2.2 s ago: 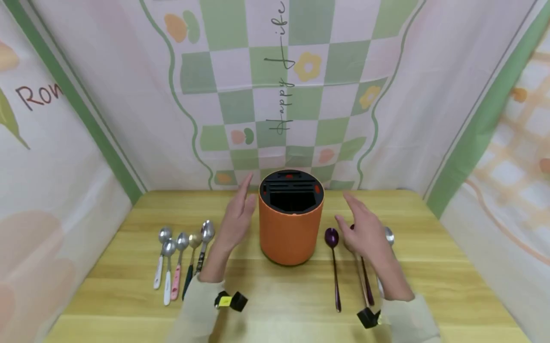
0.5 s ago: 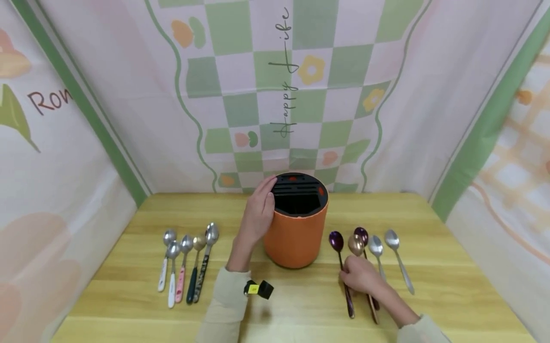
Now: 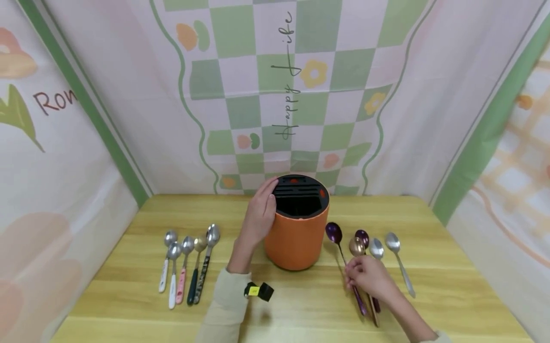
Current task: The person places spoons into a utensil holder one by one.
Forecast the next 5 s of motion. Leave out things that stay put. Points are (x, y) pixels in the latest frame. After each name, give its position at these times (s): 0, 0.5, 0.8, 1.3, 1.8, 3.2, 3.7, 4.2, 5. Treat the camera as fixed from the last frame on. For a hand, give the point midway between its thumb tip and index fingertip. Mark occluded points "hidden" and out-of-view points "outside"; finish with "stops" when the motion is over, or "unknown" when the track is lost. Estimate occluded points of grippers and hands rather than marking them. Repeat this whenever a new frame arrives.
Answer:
long purple spoon: (346, 268) (348, 247) (350, 240) (349, 225) (347, 206) (314, 165) (307, 176) (303, 182) (300, 195)
right hand: (357, 272) (359, 253) (360, 244) (358, 231) (355, 213) (323, 172) (316, 183) (313, 188) (318, 188)

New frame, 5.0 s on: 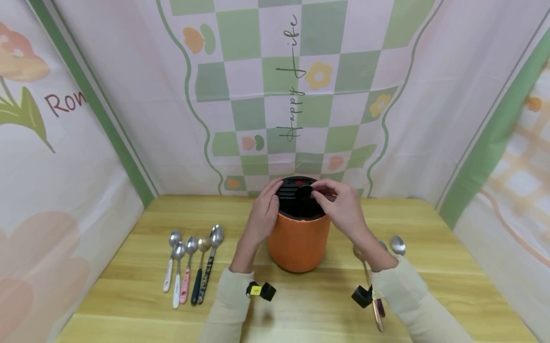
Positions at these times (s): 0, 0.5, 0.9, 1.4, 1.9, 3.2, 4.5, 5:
long purple spoon: (380, 304) (380, 304) (380, 304) (380, 304) (380, 304) (376, 268) (377, 241) (374, 232)
right hand: (322, 190) (347, 197) (360, 216) (372, 242) (382, 261) (387, 260) (386, 231) (386, 223)

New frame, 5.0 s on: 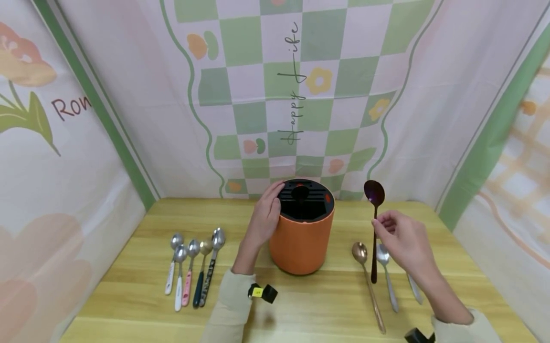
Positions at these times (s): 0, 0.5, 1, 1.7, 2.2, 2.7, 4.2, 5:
long purple spoon: (375, 232) (367, 217) (358, 195) (342, 167) (325, 173) (316, 190) hidden hidden
right hand: (386, 224) (379, 212) (370, 194) (354, 167) (336, 172) (329, 189) (363, 216) (374, 267)

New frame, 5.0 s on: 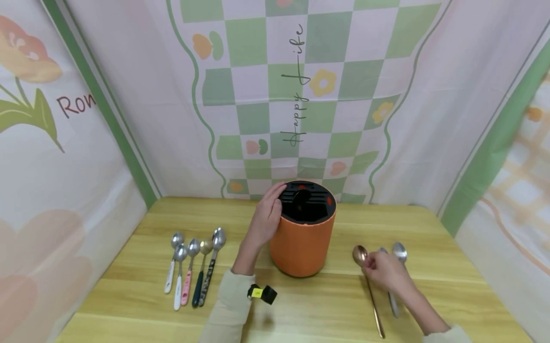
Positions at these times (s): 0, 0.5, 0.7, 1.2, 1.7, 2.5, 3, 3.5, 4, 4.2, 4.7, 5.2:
long copper spoon: (370, 290) (370, 290) (372, 289) (373, 286) (375, 271) (375, 252) (370, 239) (367, 228) (364, 210) (362, 203) (356, 184) (347, 170)
right hand: (375, 270) (377, 283) (379, 284) (379, 277) (383, 264) (384, 246) (379, 233) (379, 221) (376, 205) (373, 199) (366, 181) (357, 169)

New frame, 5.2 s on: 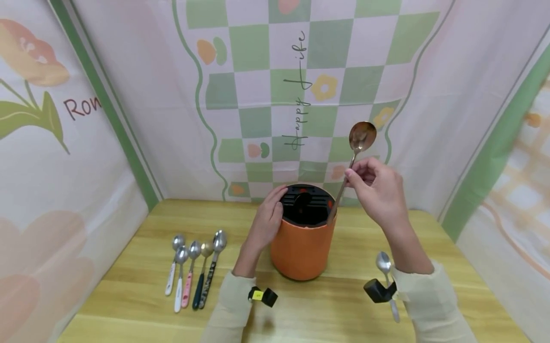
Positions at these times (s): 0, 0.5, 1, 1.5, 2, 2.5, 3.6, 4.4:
long copper spoon: (348, 173) (334, 174) (324, 186) (320, 197) (318, 203) (322, 201) (327, 205) (327, 205)
right hand: (358, 172) (345, 175) (335, 189) (332, 198) (331, 201) (334, 198) (364, 211) (394, 262)

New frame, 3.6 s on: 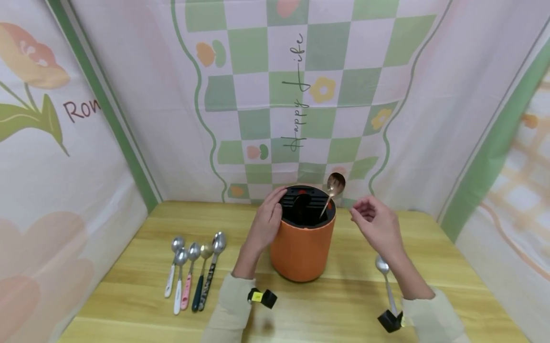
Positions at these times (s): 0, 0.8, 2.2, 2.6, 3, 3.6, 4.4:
silver spoon: (388, 285) (388, 285) (392, 289) (390, 273) (384, 252) (373, 229) (353, 194)
right hand: (363, 211) (393, 262) (399, 287) (398, 270) (393, 252) (384, 229) (366, 194)

